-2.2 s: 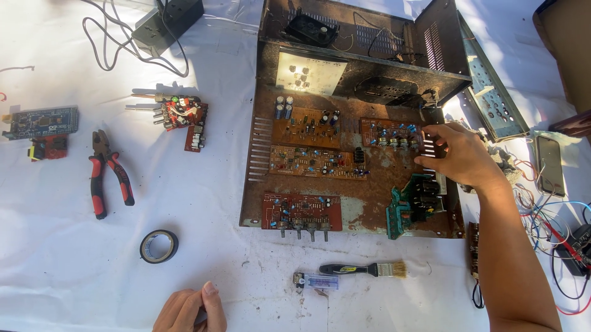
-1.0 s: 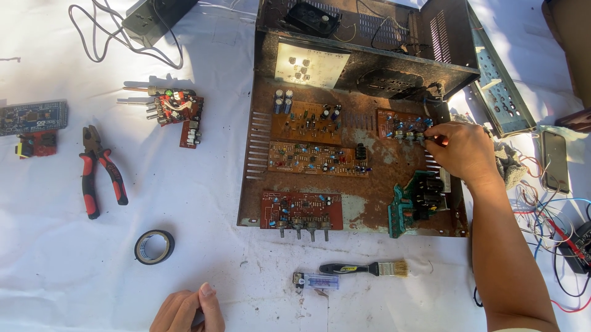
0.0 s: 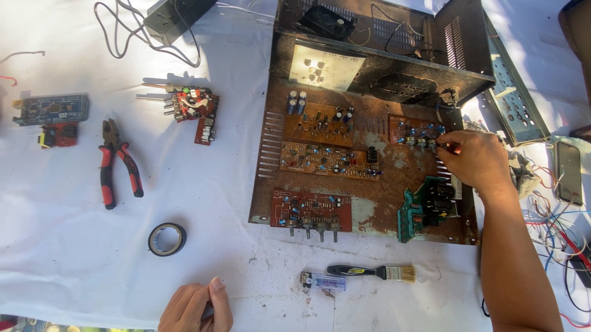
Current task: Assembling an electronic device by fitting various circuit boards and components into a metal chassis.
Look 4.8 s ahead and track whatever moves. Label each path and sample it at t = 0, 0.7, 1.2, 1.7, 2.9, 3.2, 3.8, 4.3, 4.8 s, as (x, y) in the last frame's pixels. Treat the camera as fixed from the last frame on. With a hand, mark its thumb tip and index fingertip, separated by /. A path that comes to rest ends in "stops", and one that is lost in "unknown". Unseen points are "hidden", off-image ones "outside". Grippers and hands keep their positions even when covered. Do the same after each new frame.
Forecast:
yellow circuit board with metal heatsink: hidden outside outside outside (4, 242) (179, 227) (430, 155) (456, 110) (424, 93)
left hand: (214, 276)/(221, 297) (210, 282)/(211, 315) (207, 288)/(203, 325) (210, 286)/(212, 311) (149, 247)/(180, 236) (207, 242)/(197, 218) (372, 167)/(362, 142) (428, 136)/(391, 108) (372, 180)/(355, 150)
right hand: (442, 149)/(441, 140) (353, 162)/(346, 143) (78, 134)/(51, 103) (64, 142)/(50, 120) (106, 221)/(117, 222) (259, 277)/(244, 237) (475, 184)/(513, 120) (466, 138)/(493, 80) (432, 114)/(445, 71)

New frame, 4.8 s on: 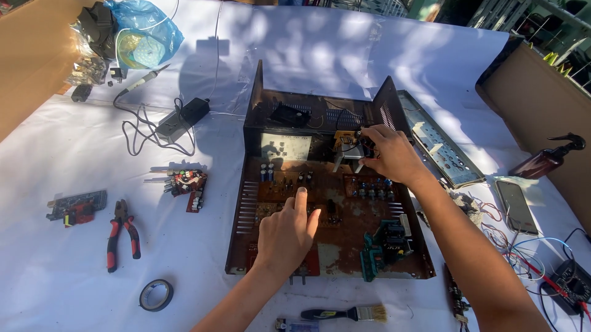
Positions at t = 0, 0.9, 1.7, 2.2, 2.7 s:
yellow circuit board with metal heatsink: (353, 148) (348, 147) (359, 148) (365, 149) (365, 147)
left hand: (317, 212)/(302, 192) (343, 165)/(333, 129) (344, 158)/(345, 131) (362, 163)/(345, 130) (370, 150)/(354, 121)
right hand: (364, 163)/(362, 133) (357, 164)/(358, 129) (360, 167)/(364, 129) (381, 178)/(385, 143) (384, 189)/(387, 161)

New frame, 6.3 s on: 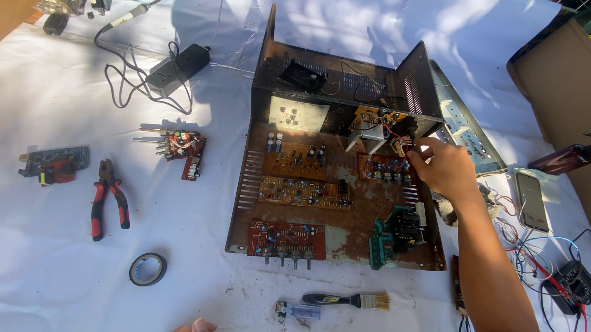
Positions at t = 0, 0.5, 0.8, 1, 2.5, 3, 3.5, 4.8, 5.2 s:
blue microcontroller board: (55, 160) (55, 160) (55, 160) (55, 160) (31, 164) (74, 278) (227, 275) (387, 195) (386, 196)
small red board with yellow transformer: (57, 172) (57, 172) (57, 172) (57, 172) (40, 172) (92, 278) (241, 297) (239, 321) (239, 323)
right hand: (410, 157)/(415, 147) (406, 243)/(403, 194) (410, 242)/(399, 207) (419, 238)/(403, 205) (48, 189)/(46, 156) (99, 314)/(108, 272) (255, 318)/(237, 274) (398, 200)/(386, 185) (385, 197)/(391, 187)

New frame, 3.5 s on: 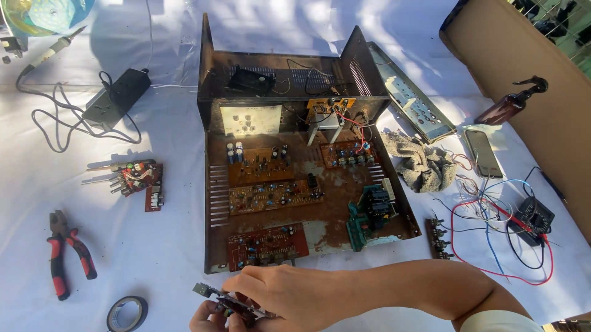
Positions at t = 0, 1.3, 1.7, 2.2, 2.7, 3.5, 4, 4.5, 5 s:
blue microcontroller board: (217, 295) (357, 178) (357, 179) (356, 180) (353, 182) (352, 180) stops
small red board with yellow transformer: (235, 313) outside outside outside outside outside stops
left hand: (235, 317)/(218, 306) (253, 325)/outside (231, 326)/outside (230, 324)/outside (231, 330)/outside outside stops
right hand: (250, 331)/(224, 292) (368, 181)/(355, 169) (356, 181)/(360, 170) (355, 181)/(370, 167) (357, 181)/(371, 171) (361, 179)/(370, 174) (355, 179)/(365, 180) (343, 174)/(351, 156) (344, 190)/(341, 172)

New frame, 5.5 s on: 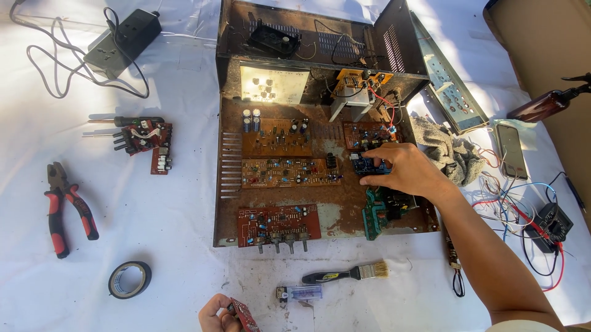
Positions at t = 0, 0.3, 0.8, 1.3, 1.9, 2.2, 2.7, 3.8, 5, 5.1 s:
small red board with yellow transformer: (244, 315) (243, 315) (243, 317) (255, 310) (302, 261) (359, 191) (365, 191) (348, 194) (338, 220) (339, 220)
left hand: (234, 307)/(227, 310) (232, 308)/(227, 309) (236, 312)/(229, 313) (234, 307)/(241, 293) (266, 295)/(261, 282) (260, 295)/(266, 291) (255, 292)/(260, 288) stops
right hand: (363, 183)/(362, 154) (361, 177)/(364, 155) (360, 174)/(362, 154) (348, 201)/(341, 178) (308, 283)/(299, 257) (356, 209)/(363, 186) (359, 208)/(373, 192) (354, 222)/(350, 180) (341, 237)/(341, 216) (340, 237)/(341, 216)

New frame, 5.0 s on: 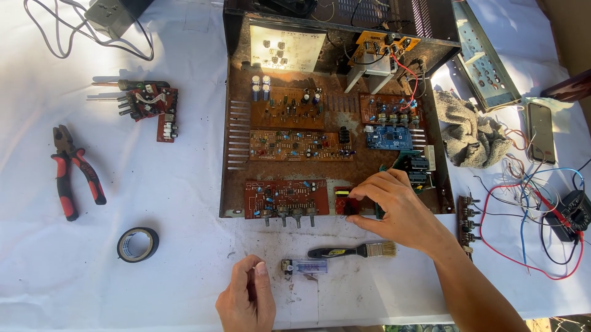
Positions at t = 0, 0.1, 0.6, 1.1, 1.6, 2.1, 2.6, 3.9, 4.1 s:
L-shaped red circuit board with white wires: (151, 103) (151, 103) (151, 103) (151, 103) (151, 103) (151, 103) (149, 108) (360, 112) (361, 117)
right hand: (349, 219)/(351, 198) (348, 219)/(351, 197) (349, 217)/(349, 194) (324, 227)/(320, 174) (320, 223)/(309, 180) (305, 210)/(284, 155) (155, 114)/(145, 94) (370, 106)/(367, 104) (372, 109)/(368, 106)

